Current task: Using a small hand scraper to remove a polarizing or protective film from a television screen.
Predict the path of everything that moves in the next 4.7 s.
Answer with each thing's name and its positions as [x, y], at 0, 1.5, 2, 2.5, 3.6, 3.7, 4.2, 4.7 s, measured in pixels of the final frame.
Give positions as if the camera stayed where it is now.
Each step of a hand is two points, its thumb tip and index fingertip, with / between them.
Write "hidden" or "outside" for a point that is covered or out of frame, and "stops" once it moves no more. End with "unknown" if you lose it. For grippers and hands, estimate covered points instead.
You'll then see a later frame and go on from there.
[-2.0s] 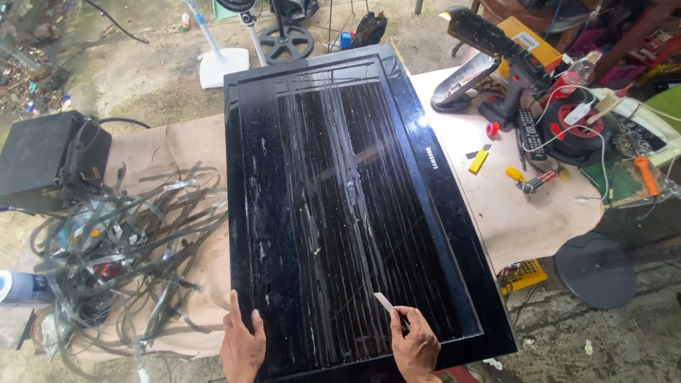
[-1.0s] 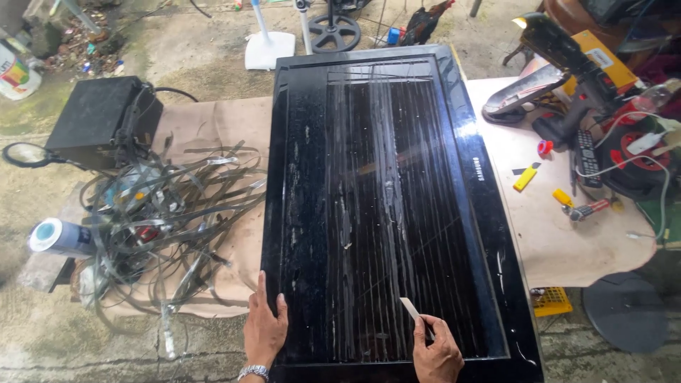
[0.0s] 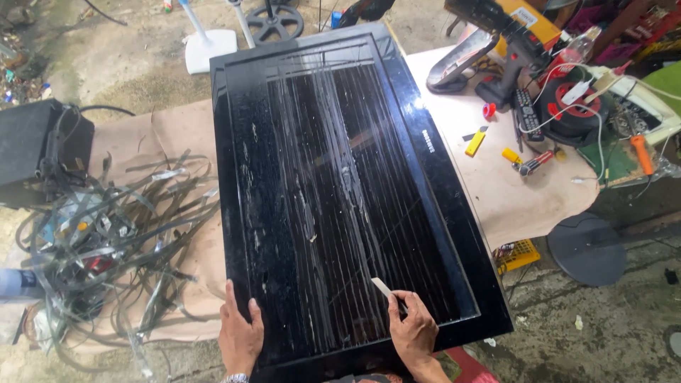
small metal scraper blade: [382, 288] [250, 97] [283, 81] [284, 82] [261, 69] [260, 65] [261, 65] [264, 69]
left hand: [252, 302]/[227, 282] [239, 93]/[238, 97] [289, 169]/[285, 160] [162, 144]/[127, 137] [258, 69]/[258, 67] [257, 65]/[256, 65] [257, 62]/[257, 59] [252, 65]/[253, 65]
right hand: [392, 298]/[395, 300] [262, 94]/[261, 89] [291, 84]/[292, 83] [293, 86]/[294, 84] [265, 67]/[263, 64] [263, 62]/[261, 59] [268, 61]/[263, 58] [273, 68]/[267, 64]

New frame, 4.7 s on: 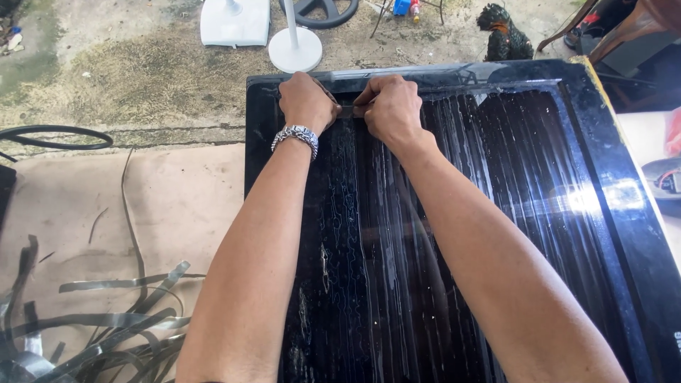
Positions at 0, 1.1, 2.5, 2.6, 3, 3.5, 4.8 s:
small metal scraper blade: [347, 111] [350, 154] [365, 308] [361, 323] outside outside outside
long grey film strip: hidden [349, 135] [356, 297] [351, 302] [354, 291] [364, 349] outside
left hand: [327, 101]/[330, 102] [324, 143]/[335, 149] [346, 303]/[349, 295] [349, 318]/[350, 309] outside/[352, 376] outside outside
right hand: [362, 109]/[355, 101] [365, 155]/[358, 145] [376, 311]/[375, 304] [377, 325]/[374, 320] outside outside outside

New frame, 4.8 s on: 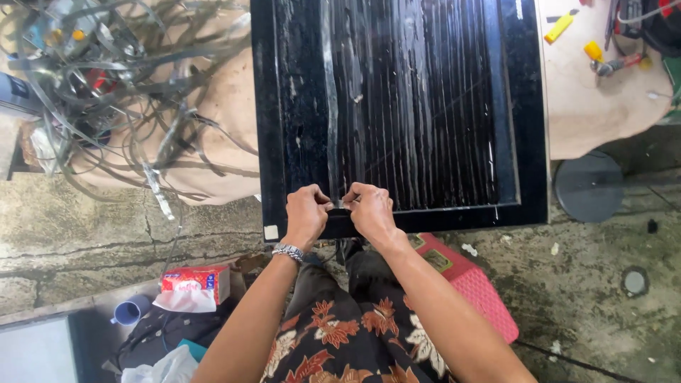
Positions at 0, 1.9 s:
small metal scraper blade: [338, 204] [558, 104]
long grey film strip: [331, 96] [250, 55]
left hand: [328, 203]/[327, 203] [169, 123]/[161, 108]
right hand: [351, 208]/[344, 206] [566, 112]/[564, 113]

